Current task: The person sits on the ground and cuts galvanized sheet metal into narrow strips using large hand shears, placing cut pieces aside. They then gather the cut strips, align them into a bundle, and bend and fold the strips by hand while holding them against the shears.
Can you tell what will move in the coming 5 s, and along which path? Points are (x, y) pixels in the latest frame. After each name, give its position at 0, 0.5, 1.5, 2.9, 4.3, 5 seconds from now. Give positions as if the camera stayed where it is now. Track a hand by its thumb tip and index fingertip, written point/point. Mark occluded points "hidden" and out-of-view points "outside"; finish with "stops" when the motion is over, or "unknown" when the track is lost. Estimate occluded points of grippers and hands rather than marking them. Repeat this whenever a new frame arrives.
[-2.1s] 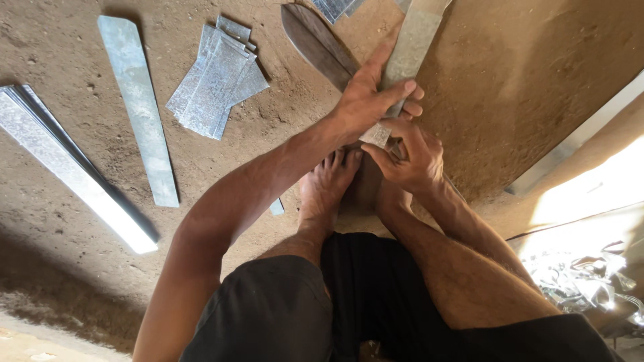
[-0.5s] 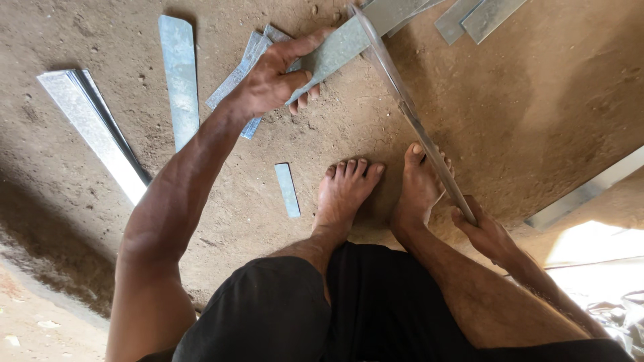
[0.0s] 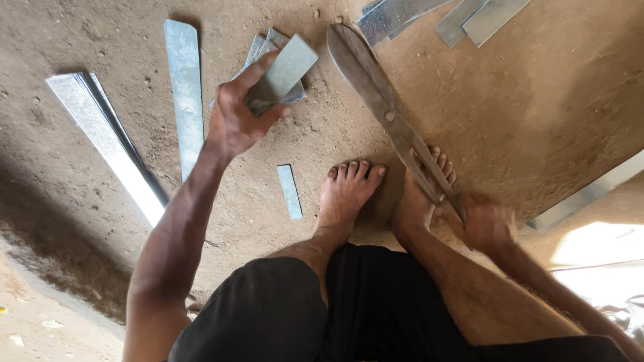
large metal hand shears: (392, 119) (395, 119) (395, 119) (414, 112) (392, 115) (392, 115)
short dull metal template strip: (284, 70) (250, 72) (403, 73) (330, 47) (273, 35) (428, 82)
long galvanized metal strip: (404, 12) (407, 15) (414, 22) (382, 13) hidden hidden
long galvanized metal strip: (495, 18) (495, 18) (495, 18) (495, 18) (556, 9) (511, 6)
left hand: (282, 100)/(280, 56) (260, 98)/(231, 68) (410, 95)/(390, 38) (313, 66)/(336, 22) (283, 76)/(261, 23) (440, 96)/(429, 46)

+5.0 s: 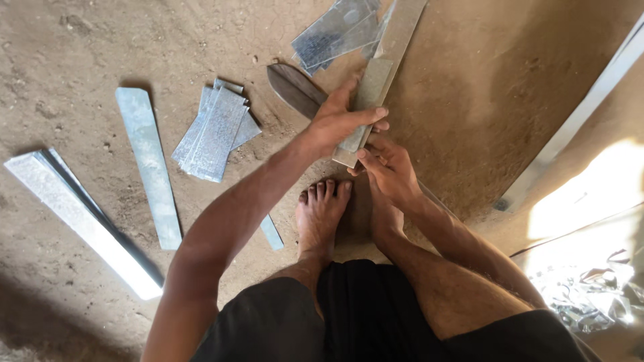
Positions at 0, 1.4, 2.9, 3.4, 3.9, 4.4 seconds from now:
large metal hand shears: (307, 99) (368, 141) (303, 107) (303, 107) (303, 107) (351, 138)
short dull metal template strip: (367, 101) (255, 78) (193, 118) (369, 91) (376, 113) (258, 73)
long galvanized metal strip: (401, 32) (290, 37) (306, 55) (393, 43) (396, 60) (290, 42)
left hand: (379, 111)/(361, 70) (246, 95)/(254, 49) (217, 135)/(173, 107) (384, 106)/(364, 64) (370, 133)/(367, 96) (243, 87)/(250, 49)
right hand: (359, 154)/(353, 142) (421, 221)/(430, 210) (315, 53)/(295, 38) (352, 175)/(369, 139) (352, 169)/(360, 160) (417, 219)/(435, 214)

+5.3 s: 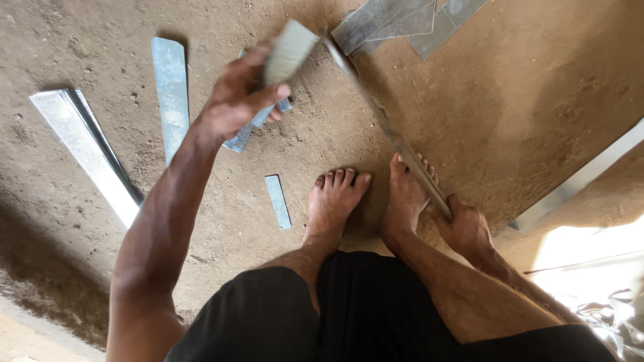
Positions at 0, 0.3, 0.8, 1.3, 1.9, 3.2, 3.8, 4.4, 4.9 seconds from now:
large metal hand shears: (384, 123) (382, 135) (382, 135) (382, 135) (382, 135) (389, 120) (341, 78) stops
short dull metal template strip: (284, 62) (250, 92) (304, 75) (405, 90) (404, 97) (308, 73) (243, 83) (391, 89) (396, 99)
long galvanized metal strip: (377, 20) (377, 20) (414, 14) (442, 13) (432, 38) (377, 18) (356, 26) (416, 25) (414, 28)
left hand: (286, 90)/(287, 41) (252, 109)/(231, 69) (309, 90)/(315, 55) (415, 108)/(407, 56) (391, 119)/(394, 73) (292, 91)/(304, 50) (248, 106)/(221, 75) (400, 109)/(394, 69) (390, 121)/(385, 75)
right hand: (430, 210)/(446, 210) (417, 141)/(420, 132) (367, 90)/(335, 85) (370, 167)/(390, 139) (378, 160)/(391, 150) (431, 214)/(442, 215) (363, 50)/(342, 26) (372, 176)/(392, 141) (375, 163)/(383, 146)

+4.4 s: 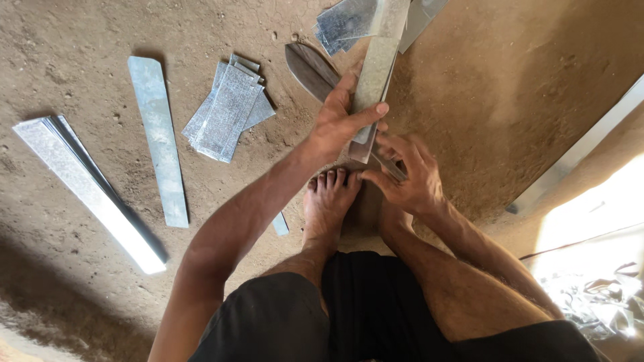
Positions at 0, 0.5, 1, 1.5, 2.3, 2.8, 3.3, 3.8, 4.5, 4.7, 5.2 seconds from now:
large metal hand shears: (317, 76) (317, 76) (317, 76) (376, 116) (376, 117) (368, 124) (360, 123) stops
short dull metal template strip: (372, 85) (376, 96) (363, 82) (254, 46) (268, 76) (222, 114) (271, 162) stops
stack of short galvanized pieces: (229, 109) (229, 109) (229, 109) (229, 109) (229, 109) (229, 109) (229, 109) (222, 110) (245, 208) (259, 204) (260, 207)
long galvanized metal strip: (389, 20) (387, 23) (383, 19) (292, 8) (351, 16) (351, 16) (351, 16) (351, 16) hidden hidden hidden
left hand: (383, 105)/(374, 65) (374, 118)/(365, 73) (358, 107)/(352, 63) (246, 66)/(257, 16) (269, 102)/(273, 54) (230, 131)/(209, 103) (270, 144)/(230, 102) (245, 116)/(225, 89) (308, 152)/(297, 131) (312, 154)/(303, 133) (316, 152)/(308, 137)
right hand: (361, 174)/(377, 137) (364, 161)/(369, 144) (377, 171)/(392, 149) (433, 212)/(435, 200) (429, 200)/(442, 202) (425, 209)/(444, 196) (412, 142)/(415, 123) (396, 163)/(397, 147) (304, 191)/(273, 141) (308, 185)/(273, 147) (309, 185)/(281, 156)

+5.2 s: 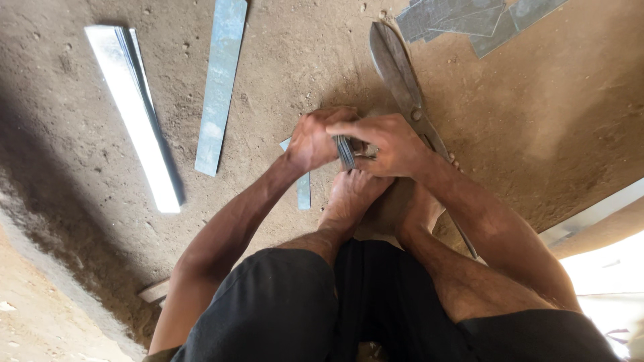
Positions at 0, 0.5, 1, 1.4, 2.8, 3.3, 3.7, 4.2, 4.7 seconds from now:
stack of short galvanized pieces: (345, 152) (367, 126) (398, 118) (400, 121) (393, 119) (394, 117) (396, 119) stops
left hand: (358, 136)/(355, 120) (363, 166)/(367, 125) (397, 154)/(402, 129) (396, 154)/(399, 114) (405, 162)/(411, 121) (402, 165)/(404, 124) (402, 164)/(403, 124) (400, 163)/(404, 123) (398, 162)/(404, 130)
right hand: (348, 165)/(332, 128) (353, 152)/(358, 123) (390, 132)/(403, 92) (391, 134)/(406, 99) (400, 147)/(411, 116) stops

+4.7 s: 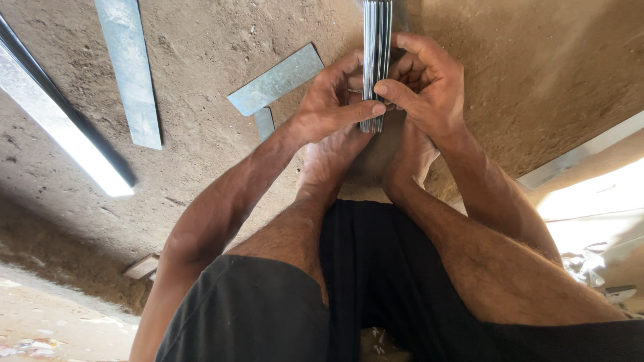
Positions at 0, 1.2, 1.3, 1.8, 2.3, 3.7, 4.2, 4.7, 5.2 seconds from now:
left hand: (380, 106)/(385, 62) (376, 111)/(376, 78) stops
right hand: (379, 84)/(390, 38) (381, 87)/(402, 30) (386, 83)/(412, 31) (374, 86)/(392, 74) (377, 87)/(394, 74) (374, 87)/(391, 75) (374, 85)/(391, 74) (378, 83)/(387, 66) (372, 87)/(393, 67)

